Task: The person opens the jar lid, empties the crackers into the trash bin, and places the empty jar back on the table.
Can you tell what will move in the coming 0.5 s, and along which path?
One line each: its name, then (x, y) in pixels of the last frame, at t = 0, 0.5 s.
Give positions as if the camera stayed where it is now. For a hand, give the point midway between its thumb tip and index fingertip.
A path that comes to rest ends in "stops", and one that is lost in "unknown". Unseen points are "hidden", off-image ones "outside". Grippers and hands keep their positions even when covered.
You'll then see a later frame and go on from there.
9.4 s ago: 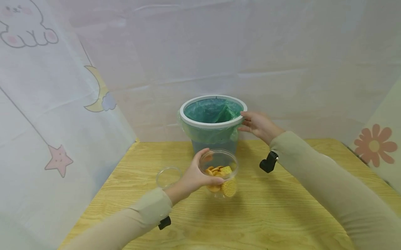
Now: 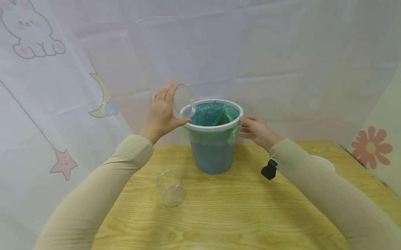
clear plastic jar: (179, 103) (175, 117)
left hand: (188, 102) (180, 110)
right hand: (246, 117) (256, 119)

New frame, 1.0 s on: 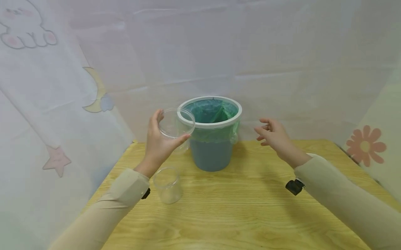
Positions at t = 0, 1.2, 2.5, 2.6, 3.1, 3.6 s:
clear plastic jar: (177, 129) (196, 162) (208, 179) stops
left hand: (179, 122) (197, 153) (210, 170) stops
right hand: (262, 122) (273, 142) (271, 157) stops

